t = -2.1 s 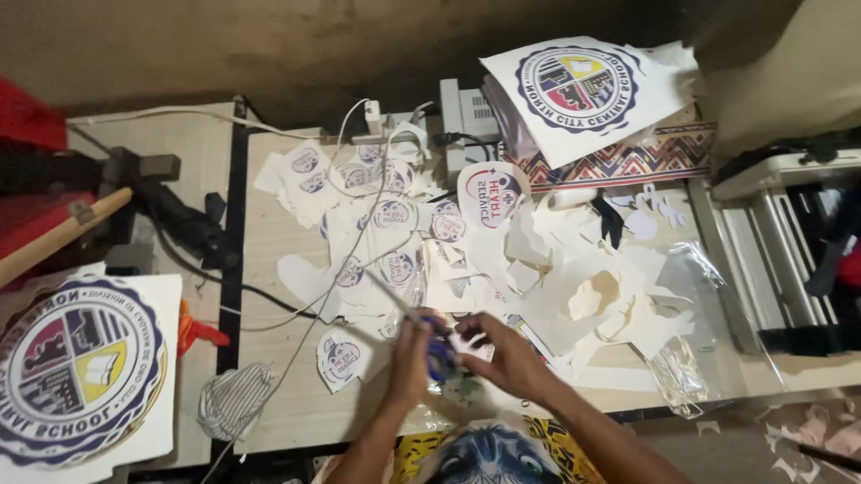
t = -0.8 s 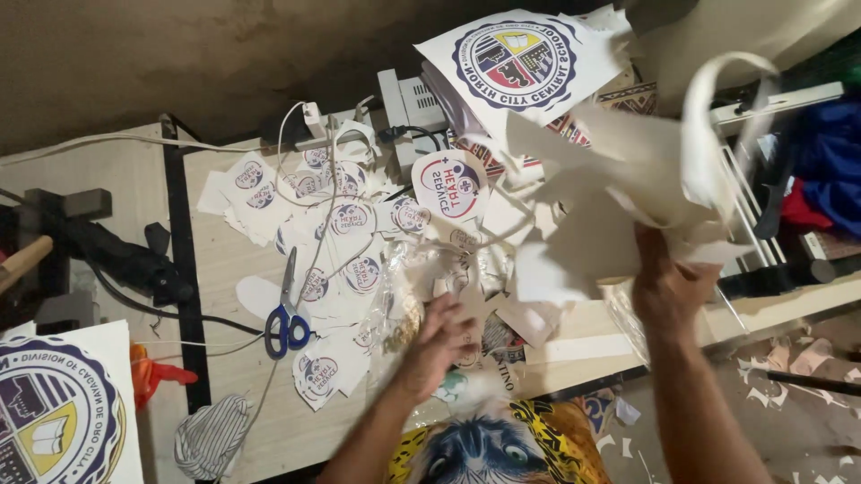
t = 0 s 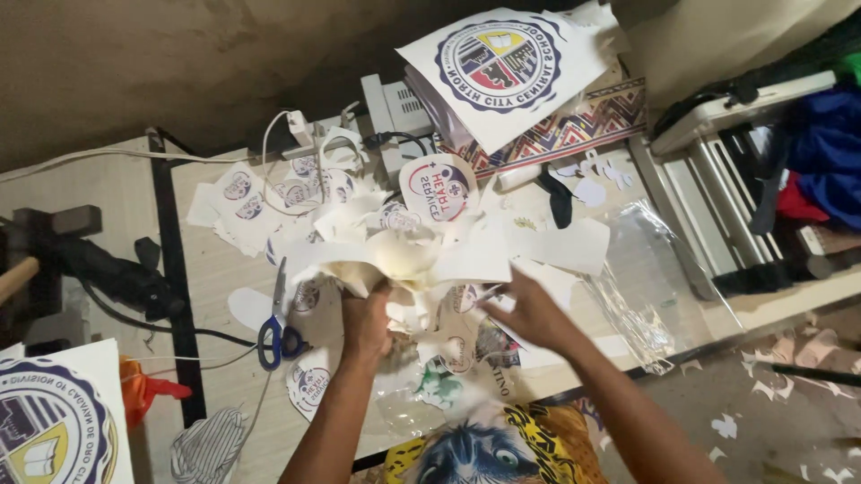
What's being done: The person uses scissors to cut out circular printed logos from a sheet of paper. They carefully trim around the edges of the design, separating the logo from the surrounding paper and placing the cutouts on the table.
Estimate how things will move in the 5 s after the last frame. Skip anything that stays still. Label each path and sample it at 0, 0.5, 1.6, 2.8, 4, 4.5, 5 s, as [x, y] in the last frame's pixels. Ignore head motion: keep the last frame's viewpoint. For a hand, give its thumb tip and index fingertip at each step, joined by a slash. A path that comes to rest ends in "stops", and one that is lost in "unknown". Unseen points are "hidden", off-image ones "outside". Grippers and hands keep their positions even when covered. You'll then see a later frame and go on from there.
bunch of white paper scraps: [397, 262] [371, 277] [380, 302] [338, 325] [407, 332] [511, 291] [458, 327]
left hand: [392, 280]/[384, 265] [363, 301]/[356, 281] [378, 322]/[377, 334] [315, 365]/[335, 346] [423, 348]/[422, 313] [434, 380]/[445, 339] [401, 352]/[448, 314]
right hand: [479, 308]/[481, 273] [549, 295]/[557, 257] [502, 329]/[493, 302] [564, 296]/[561, 291] [430, 398]/[441, 263] [519, 293]/[519, 275] [457, 317]/[451, 283]

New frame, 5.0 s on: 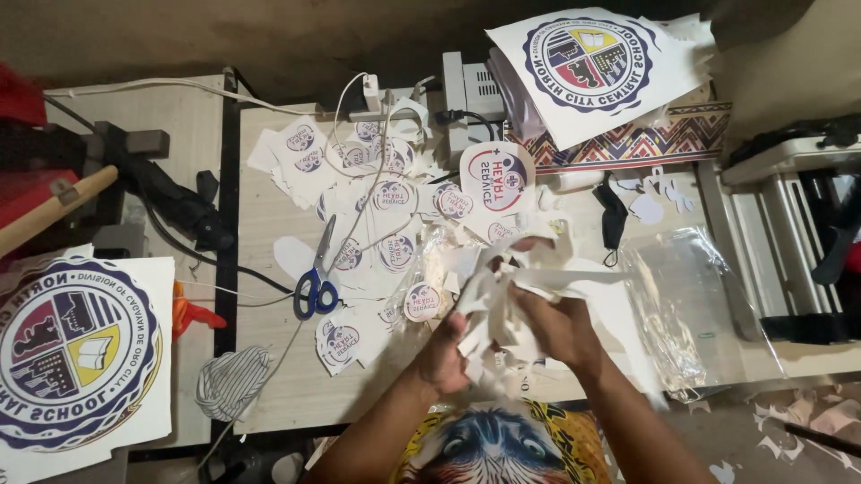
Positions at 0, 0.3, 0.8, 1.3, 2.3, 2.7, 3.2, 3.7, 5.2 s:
bunch of white paper scraps: [509, 302] [491, 303] [416, 287] [401, 289] [506, 352] [526, 351] [505, 337] [494, 356] [565, 319]
left hand: [452, 314]/[496, 291] [502, 332]/[503, 278] [421, 298]/[414, 266] [385, 299]/[382, 267] [515, 360]/[497, 319] [515, 382]/[526, 321] [488, 336]/[489, 287] [503, 374]/[495, 307] [420, 314]/[439, 294]
right hand: [515, 290]/[514, 257] [486, 323]/[493, 251] [593, 357]/[617, 333] [608, 373]/[620, 344] [486, 347]/[507, 266] [529, 335]/[511, 315] [542, 307]/[529, 308] [519, 412]/[502, 287] [534, 347]/[578, 300]

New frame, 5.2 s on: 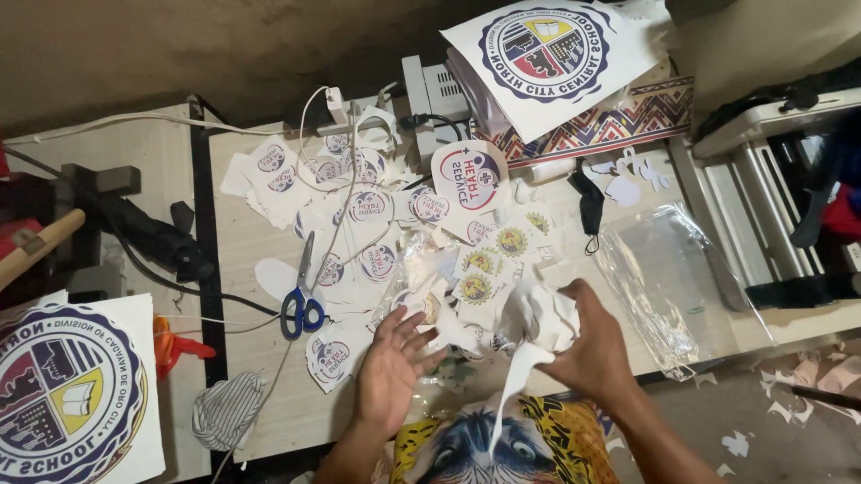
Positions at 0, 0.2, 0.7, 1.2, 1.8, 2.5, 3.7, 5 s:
bunch of white paper scraps: [542, 320] [486, 364] [764, 277] [708, 280] [662, 283] stops
stack of yellow sun logo papers: [478, 276] [478, 276] [478, 276] [478, 276] [478, 276] [478, 276] [447, 309] [440, 310]
left hand: [397, 331]/[416, 308] [434, 346]/[454, 317] [440, 341]/[436, 301] [418, 348]/[414, 319] [443, 341]/[441, 325] [445, 320]/[434, 298] [438, 314]/[430, 294] [431, 311]/[430, 306]
right hand: [514, 353]/[554, 299] [479, 404]/[500, 313] [702, 351]/[732, 277] unknown

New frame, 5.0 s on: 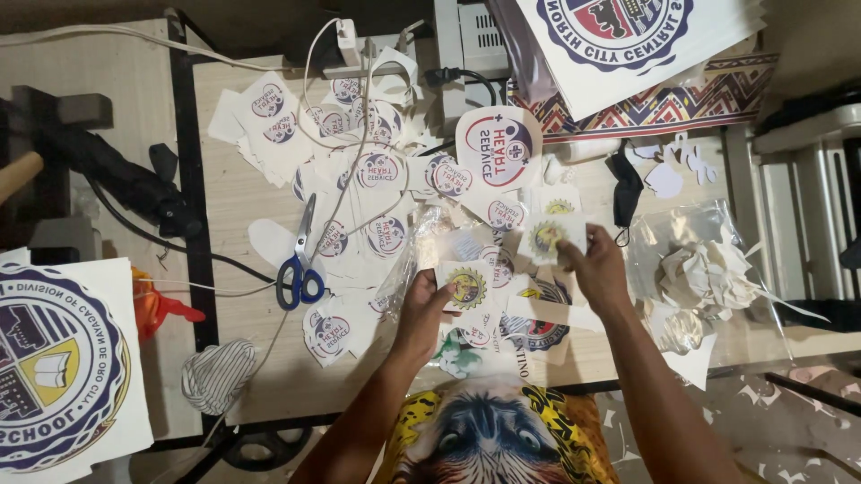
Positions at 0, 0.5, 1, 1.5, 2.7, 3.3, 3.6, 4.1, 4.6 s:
stack of yellow sun logo papers: [465, 288] [495, 301] [481, 345] [467, 342] [440, 331] [452, 328] [471, 352] [462, 367] [473, 339]
left hand: [453, 285]/[451, 277] [476, 304]/[476, 279] [456, 310]/[484, 305] [433, 297]/[484, 302] [408, 293]/[457, 298] [417, 288]/[469, 291] [440, 294]/[501, 303] [435, 310]/[489, 316] [461, 322]/[485, 297]
right hand: [560, 242]/[574, 231] [528, 295]/[520, 282] [480, 381]/[479, 321] [509, 309]/[501, 259] [550, 232]/[545, 189] [550, 273]/[545, 247] [489, 357]/[474, 289] [473, 406]/[458, 335] [488, 335]/[485, 315]

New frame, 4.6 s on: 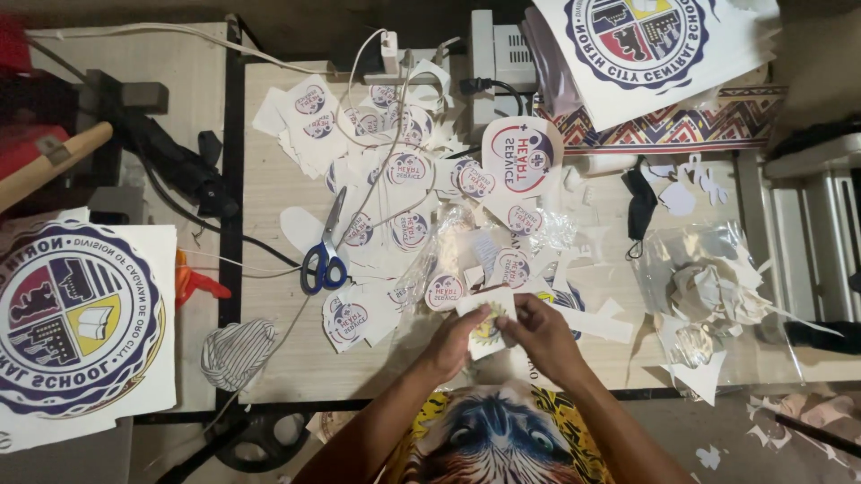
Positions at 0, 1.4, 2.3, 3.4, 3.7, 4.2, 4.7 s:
blue-handled scissors: [326, 243] [512, 282] [593, 298] [589, 299] [607, 275] [578, 315] [542, 339]
stack of yellow sun logo papers: [487, 323] [505, 266] [500, 273] [509, 270] [519, 285] [491, 279] [503, 287]
left hand: [477, 305]/[499, 286] [515, 339]/[493, 278] [504, 293]/[501, 255] [496, 264]/[501, 275] [507, 291]/[515, 290] [512, 292]/[513, 283] [524, 299]/[528, 286]
right hand: [501, 322]/[498, 305] [511, 328]/[505, 310] [567, 320]/[569, 314] [556, 319]/[558, 317] [558, 302]/[569, 291] [547, 356]/[551, 330] [513, 395]/[519, 367]

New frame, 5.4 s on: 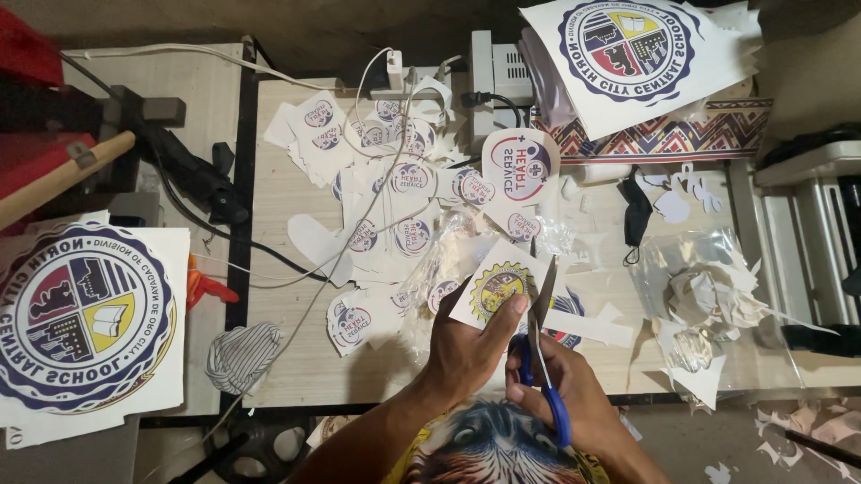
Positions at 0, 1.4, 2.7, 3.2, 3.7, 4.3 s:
blue-handled scissors: [534, 331] [549, 338] [531, 326] [541, 327] [553, 331] [531, 338]
stack of yellow sun logo papers: [500, 290] [497, 288] [506, 284] [507, 286] [506, 288] [491, 276]
left hand: [520, 301]/[523, 288] [515, 306]/[517, 298] [509, 291]/[513, 290] [511, 294]/[518, 298] [506, 297]/[508, 307] [504, 288]/[510, 274]
right hand: [508, 393]/[511, 368] [541, 395]/[543, 388] [509, 382]/[514, 373] [525, 379]/[530, 375] [551, 384]/[554, 382] [515, 389]/[526, 388]

